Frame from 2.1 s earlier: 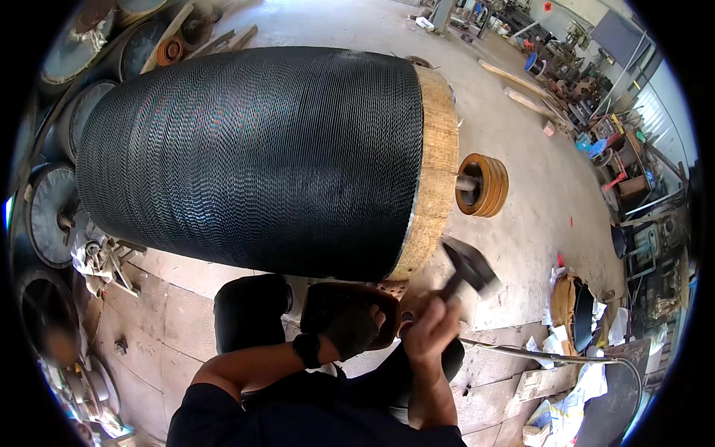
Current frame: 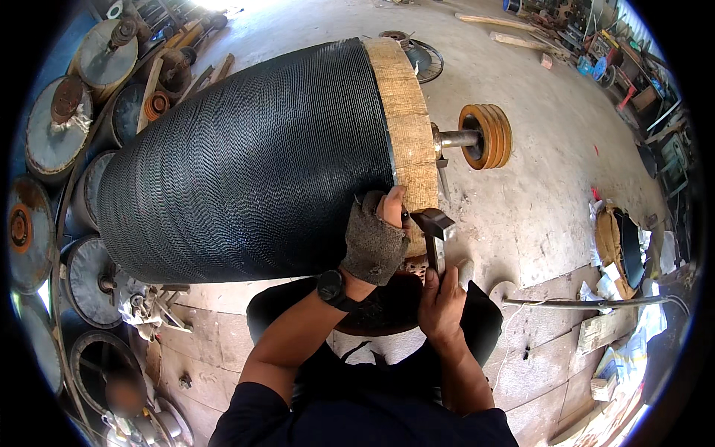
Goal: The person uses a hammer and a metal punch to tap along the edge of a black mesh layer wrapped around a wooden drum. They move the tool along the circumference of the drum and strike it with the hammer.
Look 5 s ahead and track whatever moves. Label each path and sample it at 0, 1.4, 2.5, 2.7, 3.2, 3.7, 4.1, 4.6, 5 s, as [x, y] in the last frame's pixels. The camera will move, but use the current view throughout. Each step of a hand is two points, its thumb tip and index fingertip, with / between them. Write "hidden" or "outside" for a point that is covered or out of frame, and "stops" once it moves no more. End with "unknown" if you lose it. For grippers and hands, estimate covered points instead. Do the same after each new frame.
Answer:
hammer: [435, 238] [441, 240] [452, 246] [443, 232] [456, 244] [435, 242] [436, 240] [430, 235] [456, 238]
wooden drum wrapped in black mesh: [274, 165] [265, 178] [265, 178] [265, 178] [273, 172] [273, 168] [276, 167] [275, 166] [265, 174]
left hand: [399, 219]/[401, 183] [397, 315]/[392, 304] [401, 295]/[406, 288] [394, 305]/[396, 299] [351, 195]/[360, 179] [350, 191]/[370, 169] [393, 229]/[398, 200] [402, 220]/[395, 177] [407, 238]/[399, 197]
right hand: [429, 269]/[437, 271] [440, 266]/[442, 273] [436, 274]/[443, 279] [436, 261]/[442, 268] [440, 281]/[441, 273] [432, 275]/[439, 277] [433, 273]/[438, 277] [431, 271]/[444, 256] [442, 275]/[452, 261]

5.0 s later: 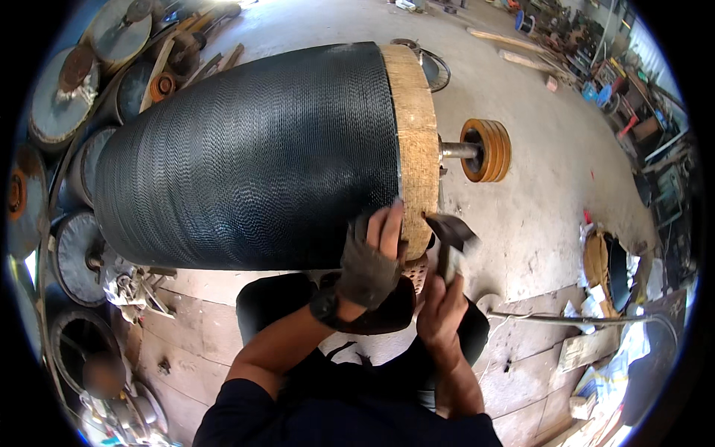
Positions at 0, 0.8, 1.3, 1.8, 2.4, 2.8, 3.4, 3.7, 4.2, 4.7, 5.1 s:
hammer: [449, 245] [457, 257] [438, 245] [483, 274] [442, 242] [476, 223] [428, 242] [428, 246] [429, 241] [445, 240] [441, 247]
left hand: [403, 240]/[400, 199] [391, 308]/[389, 298] [374, 238]/[378, 223] [343, 187]/[356, 169] [347, 189]/[356, 172] [348, 181]/[356, 165] [336, 160]/[345, 147] [388, 230]/[399, 210] [399, 220]/[400, 181] [401, 246]/[392, 198] [380, 316]/[379, 298]
right hand: [434, 279]/[444, 267] [431, 273]/[437, 283] [434, 278]/[436, 283] [453, 287]/[442, 296] [430, 275]/[433, 283] [444, 246]/[445, 252] [420, 275]/[428, 280] [423, 279]/[427, 283] [424, 274]/[429, 278] [435, 275]/[439, 278] [432, 279]/[437, 278]

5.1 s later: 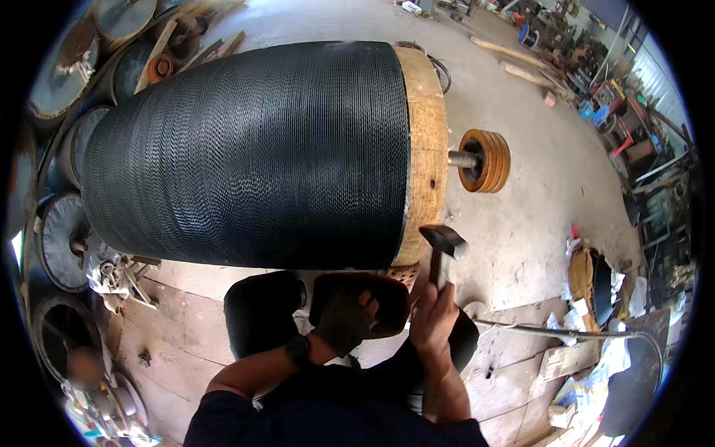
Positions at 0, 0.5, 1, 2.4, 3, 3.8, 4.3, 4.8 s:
hammer: [441, 251] [492, 309] [429, 243] [473, 273] [459, 246] [478, 267] [428, 237] [429, 243]
left hand: [373, 316]/[373, 299] [374, 315]/[369, 311] [374, 311]/[371, 303] [359, 166]/[369, 148] [354, 162]/[363, 146] [354, 159]/[366, 142] [345, 146]/[355, 134] [395, 225]/[405, 199]
right hand: [431, 283]/[434, 283] [448, 300]/[440, 302] [421, 280]/[426, 282] [440, 277]/[439, 277] [440, 274]/[437, 281] [439, 273]/[439, 279] [422, 267]/[429, 272] [421, 276]/[430, 271]

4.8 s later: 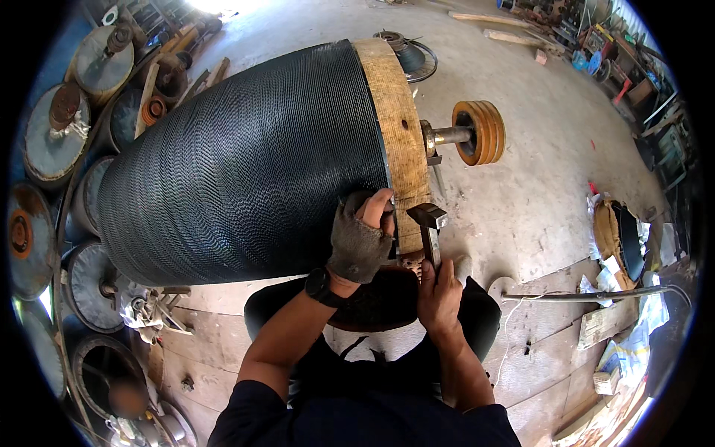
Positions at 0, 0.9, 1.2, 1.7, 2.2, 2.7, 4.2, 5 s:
hammer: [429, 229] [427, 223] [432, 220] [481, 261] [432, 225] [458, 237] [427, 213] [437, 209]
left hand: [387, 217]/[389, 190] [391, 299]/[389, 277] [393, 309]/[389, 302] [398, 297]/[390, 290] [368, 227]/[364, 214] [342, 179]/[347, 156] [394, 202]/[389, 159] [399, 308]/[398, 298]
right hand: [426, 263]/[435, 257] [427, 261]/[436, 254] [423, 258]/[434, 260] [450, 278]/[441, 281] [431, 257]/[437, 265] [440, 267]/[441, 272] [425, 253]/[435, 249] [428, 248]/[436, 242]

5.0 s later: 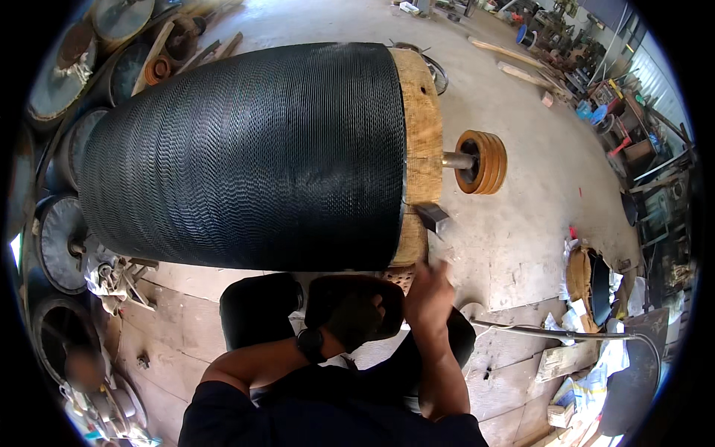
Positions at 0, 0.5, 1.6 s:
hammer: [435, 231] [457, 245] [457, 257]
left hand: [378, 320]/[378, 310] [383, 316]/[376, 311] [388, 299]/[386, 280]
right hand: [420, 268]/[428, 262] [435, 276]/[430, 281] [434, 283]/[429, 294]

